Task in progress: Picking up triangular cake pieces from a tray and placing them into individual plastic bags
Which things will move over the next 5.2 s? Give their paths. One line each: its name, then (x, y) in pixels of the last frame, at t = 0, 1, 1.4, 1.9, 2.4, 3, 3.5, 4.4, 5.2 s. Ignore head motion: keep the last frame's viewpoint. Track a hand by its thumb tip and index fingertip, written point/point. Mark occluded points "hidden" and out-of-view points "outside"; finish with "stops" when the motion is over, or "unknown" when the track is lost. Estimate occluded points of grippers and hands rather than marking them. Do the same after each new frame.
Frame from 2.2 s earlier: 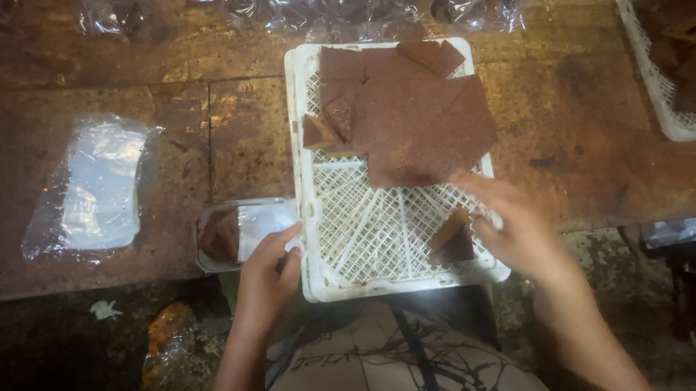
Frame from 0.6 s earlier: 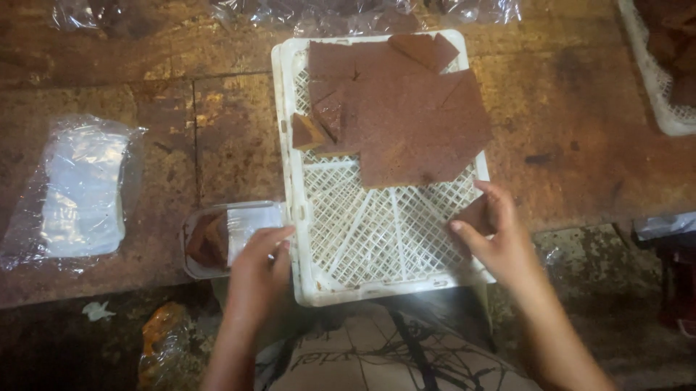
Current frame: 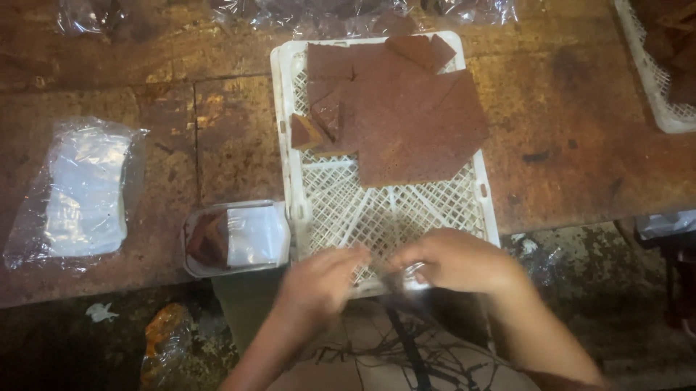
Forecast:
triangular cake piece: hidden (314, 226) (404, 270) hidden hidden hidden hidden hidden hidden
triangular cake piece: (327, 115) (327, 115) (327, 115) (324, 109) (301, 230) hidden hidden hidden hidden
triangular cake piece: (307, 133) (307, 133) (307, 133) (307, 133) (307, 133) (307, 133) (299, 223) hidden hidden
clear plastic bag: hidden (274, 203) (403, 281) hidden hidden hidden hidden hidden hidden
clear plastic bag: hidden hidden hidden (262, 235) (282, 216) hidden hidden hidden hidden
clear plastic bag: hidden hidden hidden hidden hidden (253, 232) (259, 216) (274, 33) hidden
left hand: (350, 273)/(362, 253) (296, 236)/(300, 199) (303, 241)/(301, 232) (285, 259)/(276, 266) (285, 240)/(290, 202) (287, 248)/(279, 272) (271, 246)/(267, 196) (281, 249)/(277, 234) (266, 255)/(274, 221)
right hand: (416, 276)/(383, 270) (347, 247)/(319, 230) (397, 244)/(355, 239) (314, 125)/(326, 98) (325, 250)/(295, 226) (301, 153)/(324, 92) (301, 214)/(299, 220) (328, 123)/(298, 81) (380, 217)/(378, 221)

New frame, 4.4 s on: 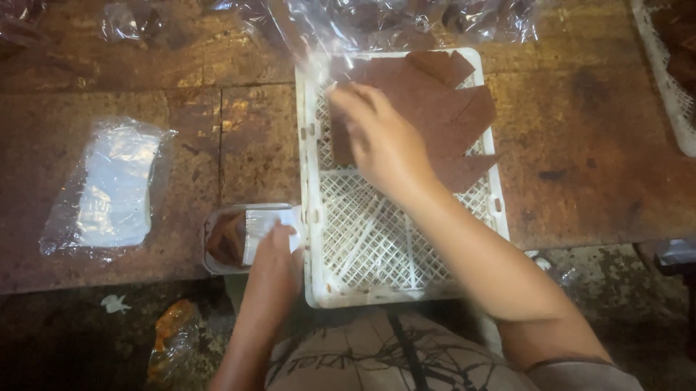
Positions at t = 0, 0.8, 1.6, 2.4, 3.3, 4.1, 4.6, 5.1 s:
triangular cake piece: hidden (376, 209) (371, 180) (320, 212) hidden hidden hidden hidden
triangular cake piece: hidden (369, 233) (369, 233) hidden (355, 244) (293, 71) hidden hidden
triangular cake piece: hidden hidden hidden hidden hidden hidden (410, 169) (398, 220)
clear plastic bag: hidden (283, 226) (291, 215) (313, 207) hidden hidden hidden hidden
clear plastic bag: hidden hidden hidden hidden (292, 227) (283, 69) hidden hidden
clear plastic bag: hidden hidden hidden hidden hidden hidden (281, 238) (297, 234)
left hand: (299, 251)/(295, 235) (284, 255)/(294, 223) (293, 261)/(288, 209) (340, 271)/(364, 236) (295, 263)/(308, 230) (285, 253)/(282, 262) (288, 256)/(296, 244) (298, 261)/(311, 232)
right hand: (354, 131)/(329, 91) (397, 224)/(395, 229) (386, 186)/(382, 166) (346, 231)/(353, 222) (363, 261)/(346, 238) (401, 199)/(353, 190) (425, 179)/(408, 154) (403, 225)/(401, 206)

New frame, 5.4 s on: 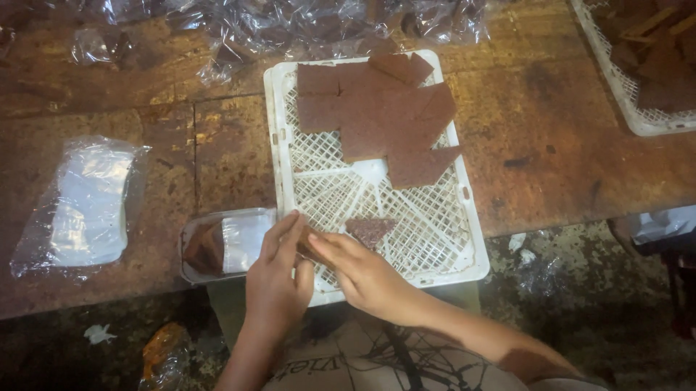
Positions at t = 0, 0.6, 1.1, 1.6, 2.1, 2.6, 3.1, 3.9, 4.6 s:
triangular cake piece: (312, 247) (124, 70) hidden hidden hidden hidden hidden hidden hidden
triangular cake piece: (371, 230) (371, 230) (358, 247) (312, 231) hidden hidden hidden hidden hidden
triangular cake piece: hidden hidden hidden hidden (400, 161) (395, 186) (304, 240) hidden hidden
triangular cake piece: hidden hidden hidden hidden hidden (378, 207) (378, 207) (371, 243) (323, 215)
clear plastic bag: (291, 230) (108, 51) hidden hidden hidden hidden hidden hidden hidden
clear plastic bag: hidden (251, 235) (251, 232) (304, 230) hidden hidden hidden hidden hidden
clear plastic bag: hidden hidden hidden hidden (255, 240) (253, 233) (283, 228) hidden hidden
left hand: (299, 261)/(302, 219) (267, 262)/(264, 273) (247, 257)/(254, 237) (327, 291)/(347, 249) (281, 262)/(275, 266) (271, 258)/(274, 254) (293, 260)/(294, 218) (259, 254)/(257, 250) (260, 236)/(263, 228)
right hand: (339, 271)/(312, 236) (368, 195)/(347, 173) (366, 248)/(346, 231) (328, 252)/(302, 234) (411, 177)/(378, 169) (392, 196)/(403, 186) (336, 266)/(302, 237) (369, 252)/(353, 225) (339, 228)/(330, 199)

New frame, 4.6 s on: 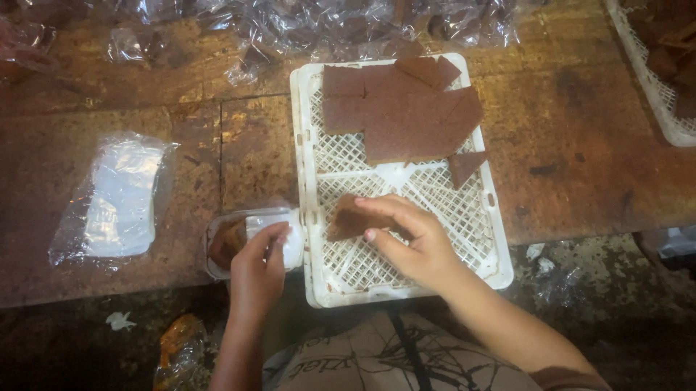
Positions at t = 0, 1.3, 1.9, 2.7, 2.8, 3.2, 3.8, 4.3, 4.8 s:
triangular cake piece: (353, 219) (325, 245) (320, 224) hidden hidden hidden hidden hidden hidden
triangular cake piece: hidden hidden hidden (373, 143) (373, 142) (399, 194) (323, 226) hidden hidden
triangular cake piece: hidden hidden hidden hidden hidden (385, 212) (385, 212) (376, 216) (343, 238)
clear plastic bag: (275, 230) (288, 218) (311, 217) hidden hidden hidden hidden hidden hidden
clear plastic bag: hidden hidden hidden (274, 237) (273, 237) (274, 231) (319, 221) hidden hidden
clear plastic bag: hidden hidden hidden hidden hidden hidden hidden (274, 237) (295, 226)
left hand: (283, 236)/(286, 228) (314, 261)/(325, 213) (333, 270)/(349, 226) (304, 254)/(299, 254) (297, 249)/(301, 250) (305, 253)/(301, 247) (347, 252)/(361, 221) (300, 256)/(288, 253) (309, 255)/(316, 217)
right hand: (366, 232)/(359, 203) (347, 256)/(327, 248) (343, 251)/(339, 252) (383, 175)/(362, 156) (384, 169)/(369, 155) (395, 202)/(412, 196) (354, 250)/(342, 247) (392, 219)/(367, 195) (365, 249)/(347, 229)

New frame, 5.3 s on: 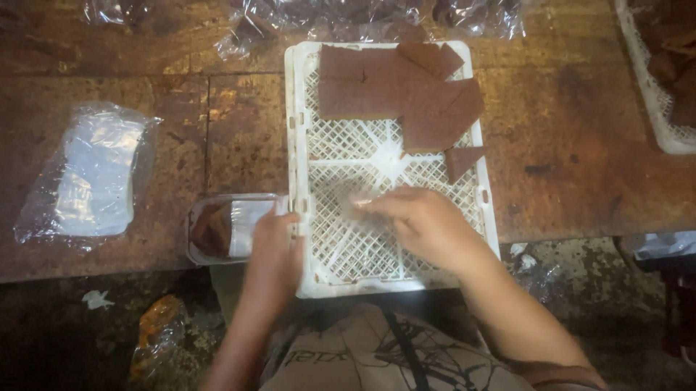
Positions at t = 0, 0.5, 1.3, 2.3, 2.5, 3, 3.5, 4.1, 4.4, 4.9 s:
triangular cake piece: hidden (431, 124) (320, 219) hidden hidden hidden hidden hidden hidden hidden
triangular cake piece: hidden hidden (385, 201) (370, 206) (299, 223) (329, 224) hidden hidden hidden hidden
triangular cake piece: (462, 162) (462, 162) (462, 162) (462, 162) (462, 162) (462, 162) (465, 160) (328, 249) (334, 216) hidden
clear plastic bag: hidden (260, 223) (295, 208) hidden hidden hidden hidden hidden hidden hidden
clear plastic bag: hidden hidden hidden (261, 219) (283, 207) (327, 220) hidden hidden hidden hidden
clear plastic bag: hidden hidden hidden hidden hidden hidden (263, 220) (311, 216) (332, 216) hidden
left hand: (304, 240)/(300, 219) (280, 240)/(279, 241) (308, 243)/(311, 206) (269, 238)/(273, 214) (295, 240)/(299, 202) (354, 274)/(371, 237) (273, 237)/(272, 239) (317, 253)/(328, 215) (338, 296)/(369, 266) (269, 228)/(268, 204)
right hand: (397, 217)/(361, 212) (430, 142)/(426, 116) (345, 242)/(324, 219) (372, 211)/(366, 189) (333, 243)/(306, 221) (371, 237)/(321, 210) (498, 180)/(469, 127) (337, 259)/(312, 243) (359, 227)/(339, 202) (529, 136)/(596, 93)

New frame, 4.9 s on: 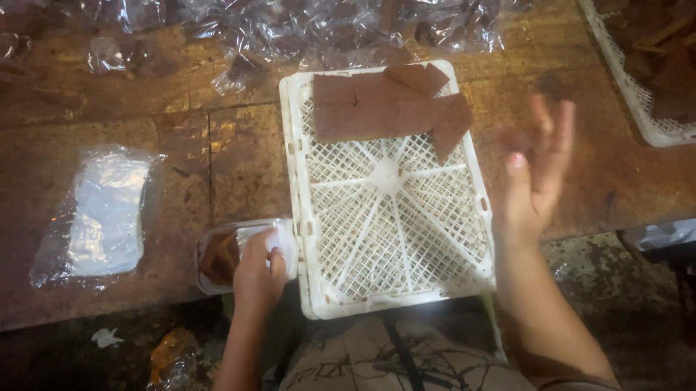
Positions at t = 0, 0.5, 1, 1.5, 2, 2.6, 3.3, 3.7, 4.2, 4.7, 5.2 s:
triangular cake piece: (446, 142) (446, 142) (446, 142) (446, 142) (446, 142) (446, 142) (446, 142) (446, 142) (440, 148) (380, 274) (380, 274)
triangular cake piece: hidden hidden hidden hidden hidden hidden hidden hidden hidden (400, 110) (385, 144)
right hand: (514, 148)/(568, 107) (514, 190)/(527, 179) (524, 192)/(523, 188) (530, 193)/(529, 196) (527, 194)/(531, 196) (524, 197)/(529, 193) (524, 199)/(529, 196) (523, 196)/(527, 196) (426, 103)/(440, 92) (419, 128)/(399, 91) (409, 108)/(405, 44)

